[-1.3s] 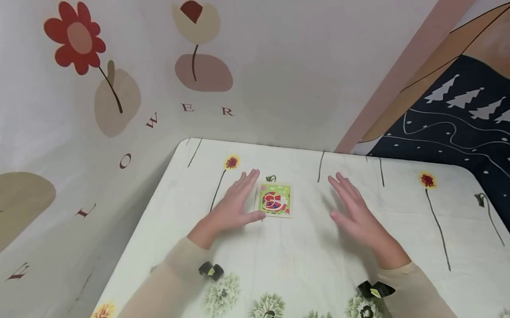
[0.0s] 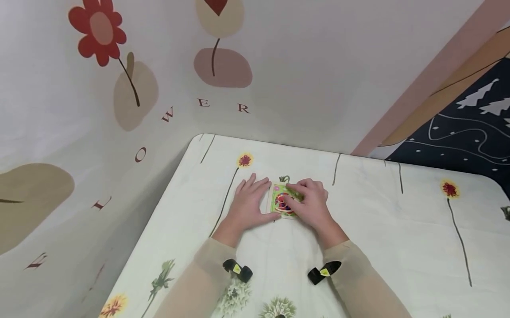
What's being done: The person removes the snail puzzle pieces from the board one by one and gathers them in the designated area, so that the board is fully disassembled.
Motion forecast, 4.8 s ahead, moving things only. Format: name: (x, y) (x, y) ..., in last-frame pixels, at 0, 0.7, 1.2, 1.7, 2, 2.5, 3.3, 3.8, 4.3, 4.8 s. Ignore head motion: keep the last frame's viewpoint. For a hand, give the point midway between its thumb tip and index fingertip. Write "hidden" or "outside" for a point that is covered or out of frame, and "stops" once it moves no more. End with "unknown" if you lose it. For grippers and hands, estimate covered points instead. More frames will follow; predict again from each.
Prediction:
green corner puzzle piece with pink flower: (277, 189) (277, 189) (277, 189) (279, 189) (278, 188) (278, 190) (316, 194) (321, 194) stops
right hand: (278, 191) (275, 191) (274, 190) (275, 190) (274, 191) (273, 192) (313, 196) (320, 197) (320, 196) (321, 191)

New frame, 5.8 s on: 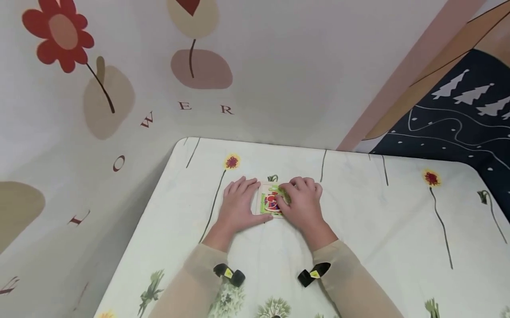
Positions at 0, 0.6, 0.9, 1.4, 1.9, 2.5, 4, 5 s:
green edge puzzle piece with red tab: (275, 188) (276, 189) (275, 188) (275, 188) (276, 189) (275, 188) (302, 183) (323, 190)
right hand: (273, 192) (272, 191) (272, 191) (271, 190) (271, 190) (269, 190) (299, 185) (322, 194)

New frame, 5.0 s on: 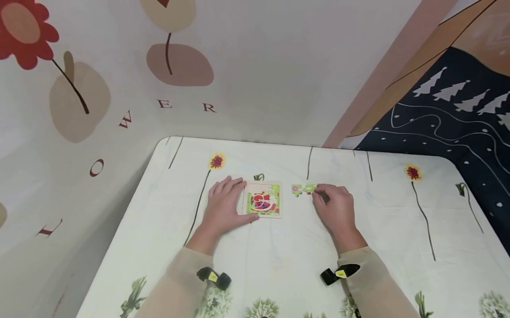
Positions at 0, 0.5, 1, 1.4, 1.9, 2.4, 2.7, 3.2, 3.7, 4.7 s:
right hand: (309, 192) (309, 193) (309, 193) (311, 181) (270, 193) (267, 193) (266, 193) (266, 192) (266, 191) (262, 190)

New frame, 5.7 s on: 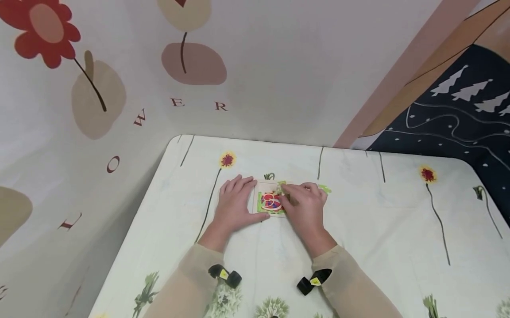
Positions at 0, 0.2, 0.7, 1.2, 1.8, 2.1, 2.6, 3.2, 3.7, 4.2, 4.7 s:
light green corner puzzle piece: (282, 187) (285, 189) (315, 189) (339, 191) stops
right hand: (273, 191) (276, 193) (307, 192) (334, 195) (333, 194) (334, 195) (332, 195) (326, 194) (298, 198) (264, 198) (258, 195)

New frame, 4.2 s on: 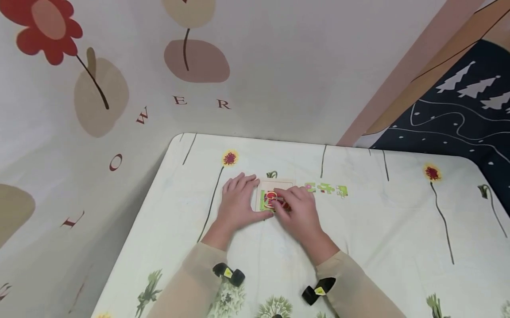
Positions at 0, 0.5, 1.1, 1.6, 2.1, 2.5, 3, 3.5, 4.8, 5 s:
green and red edge puzzle piece: (267, 196) (267, 196) (267, 196) (267, 195) (268, 196) (268, 195) (269, 196) (272, 195) (314, 203) (314, 203)
right hand: (267, 197) (260, 193) (260, 196) (260, 195) (259, 197) (260, 196) (260, 195) (264, 195) (307, 205) (306, 204)

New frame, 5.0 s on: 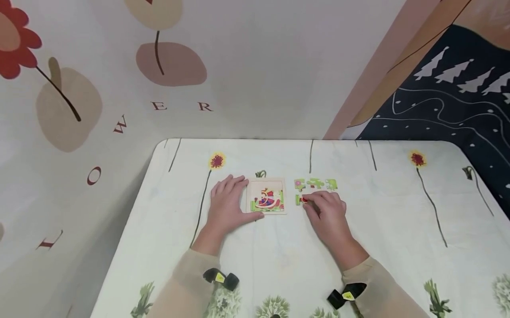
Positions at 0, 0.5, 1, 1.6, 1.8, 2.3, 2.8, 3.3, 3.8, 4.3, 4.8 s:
right hand: (296, 202) (298, 202) (299, 201) (282, 193) (272, 193) (260, 194) (258, 195) stops

